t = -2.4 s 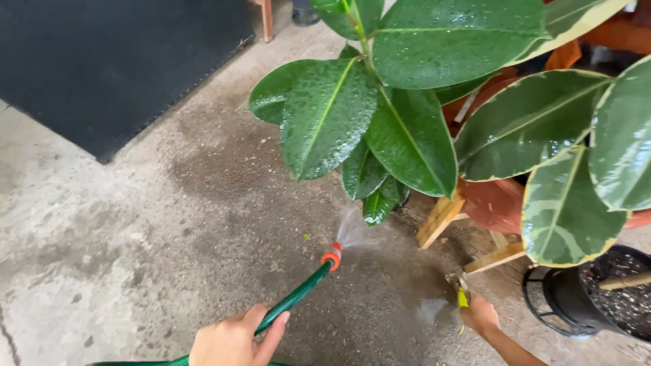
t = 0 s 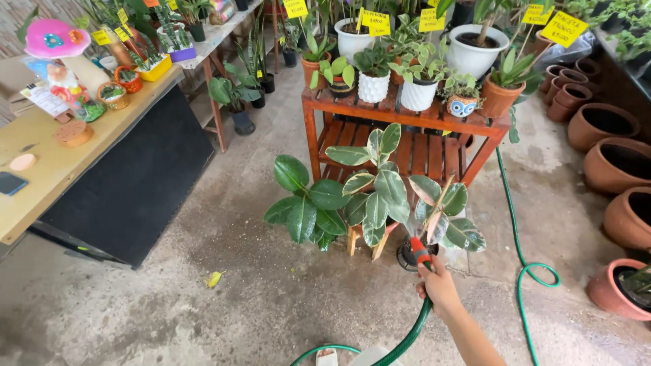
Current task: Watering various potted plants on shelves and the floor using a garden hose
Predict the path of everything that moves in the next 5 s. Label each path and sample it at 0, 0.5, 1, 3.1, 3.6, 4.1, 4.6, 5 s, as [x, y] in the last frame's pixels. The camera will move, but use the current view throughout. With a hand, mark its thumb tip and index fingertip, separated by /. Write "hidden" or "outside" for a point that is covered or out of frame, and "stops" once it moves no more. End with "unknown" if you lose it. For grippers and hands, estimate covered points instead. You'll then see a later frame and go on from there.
green garden hose with orange nozzle: [422, 317] [441, 350] [455, 364] [414, 306] [405, 297] [409, 285] stops
right hand: [420, 265]/[425, 255] [434, 297]/[433, 297] [476, 312]/[476, 306] [421, 260]/[417, 263] [412, 251]/[409, 254] [411, 246]/[408, 249] stops

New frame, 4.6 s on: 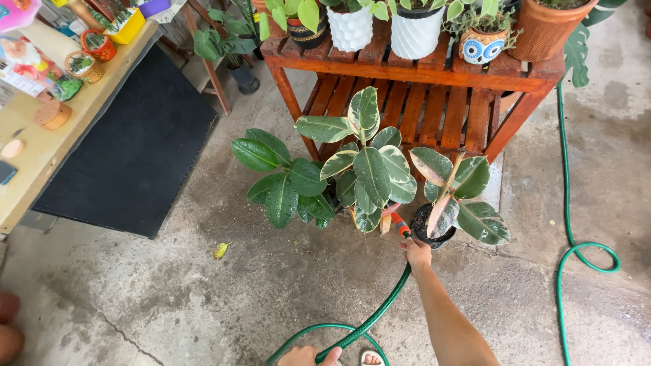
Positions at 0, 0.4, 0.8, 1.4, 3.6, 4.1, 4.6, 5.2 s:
green garden hose with orange nozzle: [395, 292] [394, 290] [391, 290] [342, 276] [341, 262] [367, 280] [501, 340] [526, 330]
left hand: [341, 343]/outside [339, 344]/outside [337, 342]/outside [296, 345]/outside unknown
right hand: [409, 238]/[409, 239] [408, 238]/[406, 239] [406, 239]/[405, 239] [352, 225]/[351, 227] [341, 212]/[340, 211] [382, 243]/[367, 228] [528, 226]/[589, 207] [574, 223]/[605, 190]

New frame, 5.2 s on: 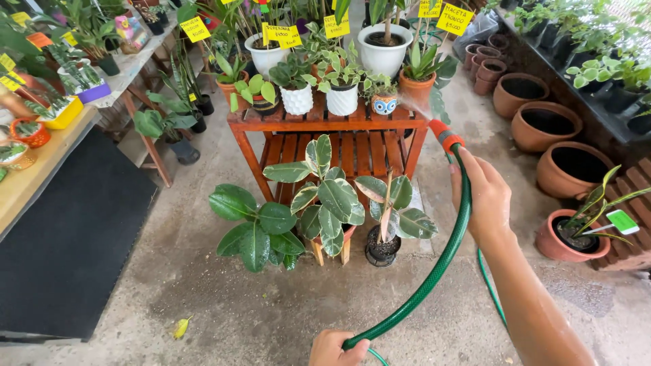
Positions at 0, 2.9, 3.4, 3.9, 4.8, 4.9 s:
green garden hose with orange nozzle: [456, 236] [346, 199] [388, 198] [424, 187] [467, 131] [469, 126]
right hand: [455, 168]/[461, 149] [363, 150]/[367, 143] [405, 154]/[411, 144] [418, 120]/[422, 114] [455, 50]/[458, 40] [458, 46]/[459, 36]

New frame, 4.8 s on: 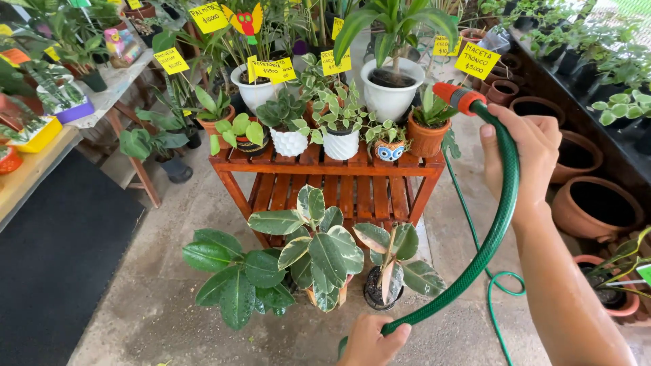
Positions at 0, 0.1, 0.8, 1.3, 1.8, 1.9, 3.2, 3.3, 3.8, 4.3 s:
green garden hose with orange nozzle: [498, 226] [500, 217] [540, 158] [566, 173] [506, 193] [501, 197] [511, 218] [497, 223] [477, 206] [467, 174]
left hand: [408, 321]/[381, 342] [413, 315]/[387, 337] [447, 272]/[428, 303] [454, 285]/[423, 306] [425, 305]/[397, 328] [421, 306]/[394, 330] [427, 320]/[409, 343] [423, 318]/[399, 338] [413, 306]/[391, 330] [421, 275]/[401, 303]
right hand: [486, 125]/[490, 110] [489, 117]/[491, 103] [511, 2]/outside [548, 45]/[559, 21] [483, 89]/[488, 65] [473, 101]/[475, 75] [501, 143]/[504, 123] [487, 148]/[491, 129] [468, 129]/[471, 113] [452, 93]/[448, 82]

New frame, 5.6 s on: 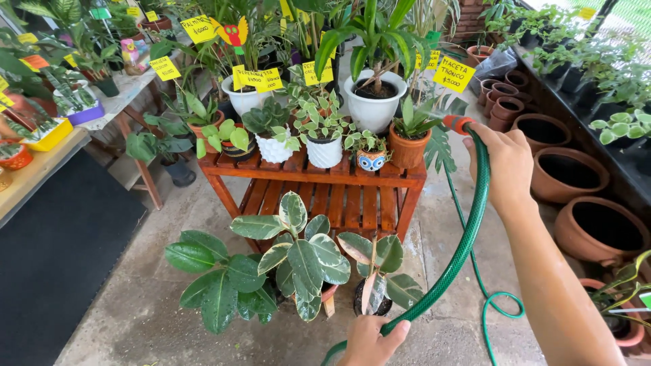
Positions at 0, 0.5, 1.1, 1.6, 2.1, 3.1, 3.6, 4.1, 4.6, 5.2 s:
green garden hose with orange nozzle: [476, 216] [475, 227] [457, 236] [482, 200] [533, 213] outside [645, 129] [557, 163] [549, 151] [538, 148]
left hand: [407, 319]/[380, 340] [409, 326]/[382, 350] [402, 331]/[374, 354] [414, 305]/[392, 333] [449, 301]/[414, 318] unknown
right hand: [468, 141]/[471, 125] [460, 150]/[459, 136] [430, 157]/[427, 147] [472, 122]/[473, 107] [526, 148]/[532, 131] [620, 77]/[608, 63] [609, 89]/[609, 72] [526, 114]/[520, 103] [511, 92]/[505, 84] [490, 80]/[483, 74]

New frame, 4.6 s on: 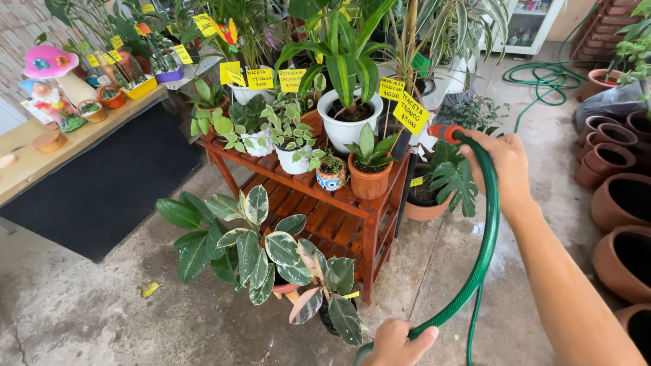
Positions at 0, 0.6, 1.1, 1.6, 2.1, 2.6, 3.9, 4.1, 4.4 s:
green garden hose with orange nozzle: [490, 229] [478, 221] [480, 220] [368, 265] [276, 271] [268, 283] [274, 214] [252, 209] [218, 204]
left hand: [435, 326]/[408, 347] [438, 307]/[414, 333] [421, 315]/[396, 339] [312, 351]/outside [238, 356]/outside [223, 363]/outside [245, 292]/[229, 309] [240, 280]/[221, 294] [221, 266]/[204, 282]
right hand: [465, 147]/[465, 135] [453, 126]/[449, 117] [463, 138]/[462, 131] [336, 223]/[342, 184] [244, 207]/[241, 193] [251, 229]/[250, 215] [254, 155]/[253, 139] [244, 139]/[229, 125] [216, 123]/[199, 108]

